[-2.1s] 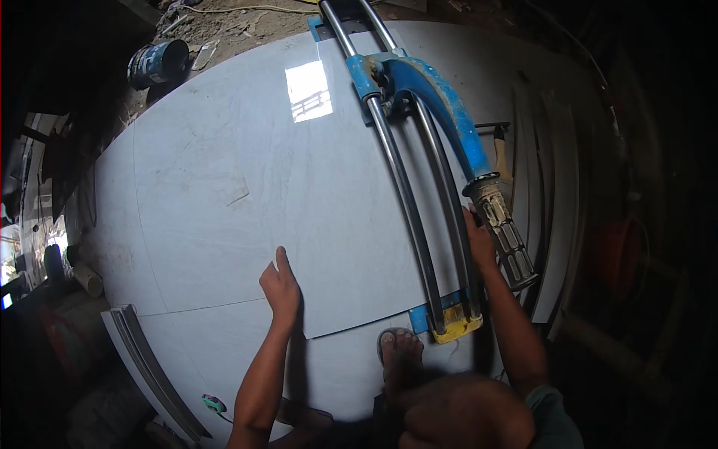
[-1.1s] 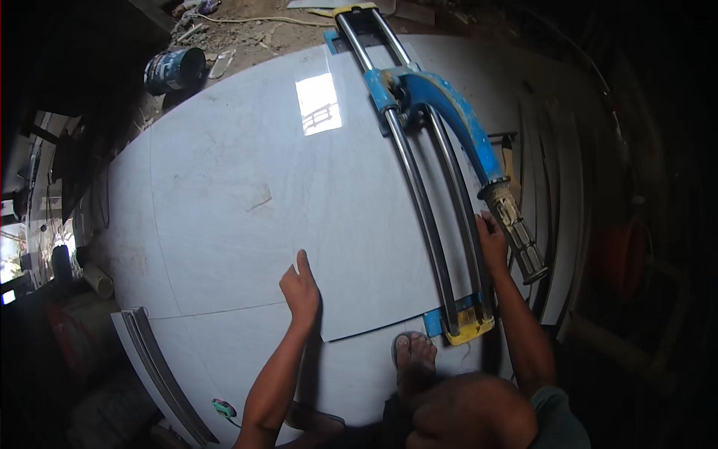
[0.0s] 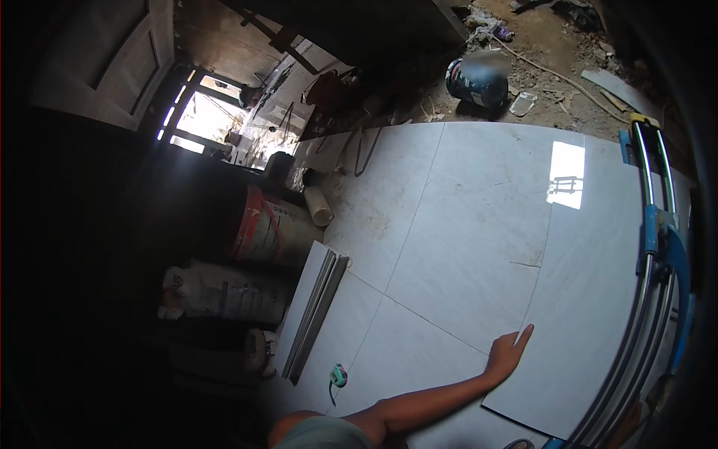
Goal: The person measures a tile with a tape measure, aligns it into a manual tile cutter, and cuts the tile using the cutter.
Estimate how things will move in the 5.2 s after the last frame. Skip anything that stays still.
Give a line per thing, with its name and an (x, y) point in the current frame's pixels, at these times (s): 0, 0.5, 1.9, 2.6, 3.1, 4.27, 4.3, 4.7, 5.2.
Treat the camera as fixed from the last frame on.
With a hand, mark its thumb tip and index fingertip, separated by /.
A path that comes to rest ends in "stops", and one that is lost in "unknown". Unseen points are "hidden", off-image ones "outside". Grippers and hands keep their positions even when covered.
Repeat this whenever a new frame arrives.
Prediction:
large pale grey marble tile: (589, 303) (590, 297) (598, 329) (600, 348) (599, 347) (596, 346) (595, 346) (596, 355) (595, 357)
blue tile cutter handle with sliding carriage: (680, 269) (680, 269) (685, 204) (687, 256) stops
left hand: (531, 325)/(514, 351) (531, 326)/(510, 351) (526, 330)/(518, 348) (533, 329)/(528, 345) (529, 329)/(517, 347) (527, 329)/(525, 342) stops

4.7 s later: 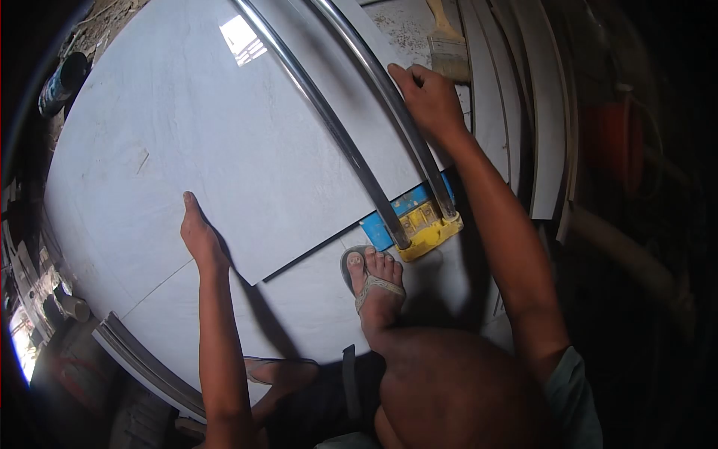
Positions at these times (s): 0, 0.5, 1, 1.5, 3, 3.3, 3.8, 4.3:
large pale grey marble tile: (278, 121) (277, 124) (278, 125) (266, 113) (251, 110) (229, 110) (243, 107) (259, 111)
blue tile cutter handle with sliding carriage: outside outside outside outside outside hidden (451, 163) (473, 223)
left hand: (187, 194)/(209, 192) (187, 194)/(211, 198) (188, 193)/(207, 212) (187, 194)/(214, 201) (188, 193)/(208, 219) (187, 193)/(209, 221) (194, 190)/(212, 201) (189, 191)/(215, 202)

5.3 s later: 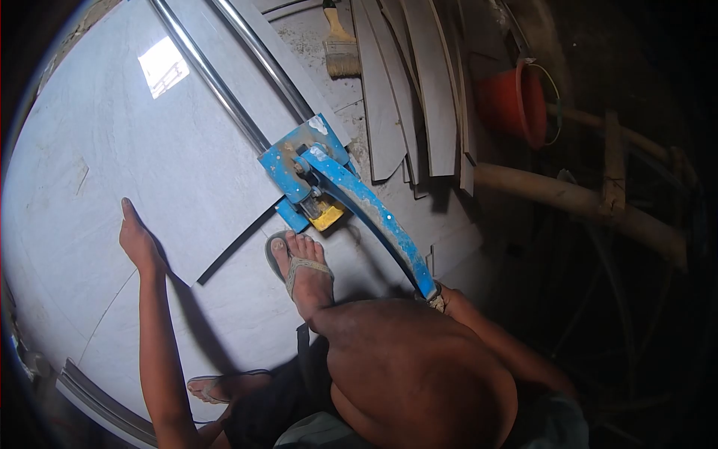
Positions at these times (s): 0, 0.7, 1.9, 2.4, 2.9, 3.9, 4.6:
large pale grey marble tile: (196, 121) (197, 125) (197, 135) (195, 136) (195, 139) (188, 135) (191, 126)
blue tile cutter handle with sliding carriage: (372, 210) (370, 207) (361, 196) (361, 196) (361, 196) (361, 196) (369, 198)
left hand: (126, 200)/(143, 201) (124, 199)/(145, 211) (125, 199)/(145, 218) (127, 204)/(144, 211) (126, 202)/(144, 221) (126, 202)/(148, 225) (125, 199)/(149, 213)
right hand: (417, 317)/(417, 298) (426, 298)/(420, 272) (316, 102)/(329, 127) (316, 100)/(331, 127) (317, 99)/(331, 126) (318, 103)/(330, 119) (423, 304)/(417, 288)

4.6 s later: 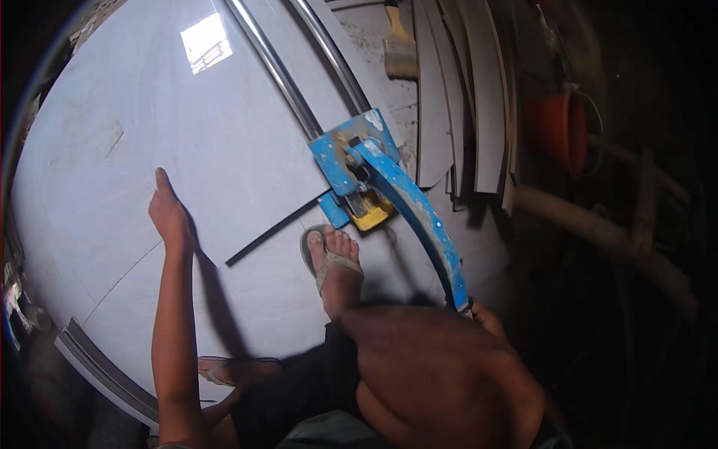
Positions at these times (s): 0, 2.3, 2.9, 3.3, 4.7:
blue tile cutter handle with sliding carriage: (415, 205) hidden (409, 148) (422, 204) (420, 215)

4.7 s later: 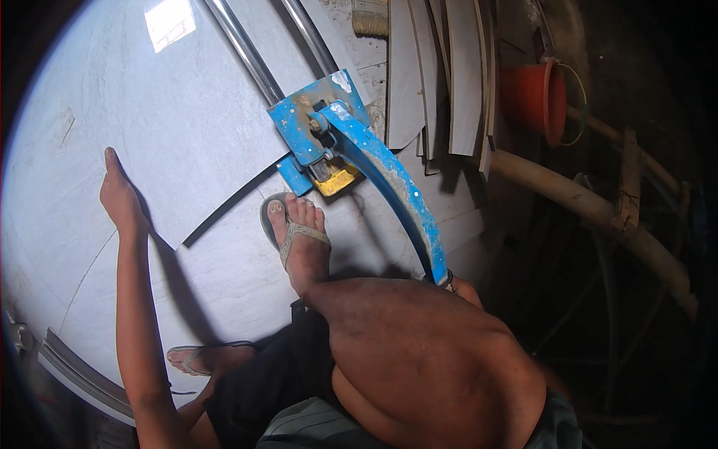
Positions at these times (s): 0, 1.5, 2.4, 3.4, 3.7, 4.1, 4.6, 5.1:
large pale grey marble tile: (196, 81) (148, 68) (148, 60) (138, 70) (149, 62) (160, 51) (167, 50) (161, 58)
narrow pale grey tile strip: hidden hidden hidden hidden hidden (309, 9) outside outside

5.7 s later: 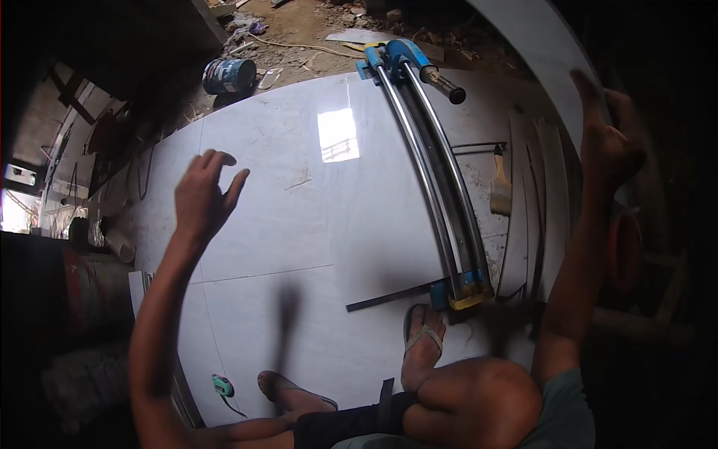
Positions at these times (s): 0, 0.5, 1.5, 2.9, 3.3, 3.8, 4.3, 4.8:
large pale grey marble tile: (379, 185) (379, 185) (379, 185) (379, 185) (379, 185) (406, 193) (400, 187) (358, 187)
narrow pale grey tile strip: (570, 73) (223, 257) (175, 303) (147, 331) stops
left hand: (245, 175)/(230, 166) (249, 288)/(236, 250) (191, 345)/(160, 317) (160, 361)/(137, 351) (203, 300)/(193, 277) (340, 262)/(340, 276) (319, 248)/(329, 269) (286, 239)/(286, 266)
right hand: (577, 80)/(590, 92) (312, 229)/(349, 215) (303, 336)/(297, 327) (383, 354)/(403, 350) (370, 348)/(383, 348) (377, 281)/(386, 275) (394, 236)/(402, 220) (393, 199)/(395, 207)

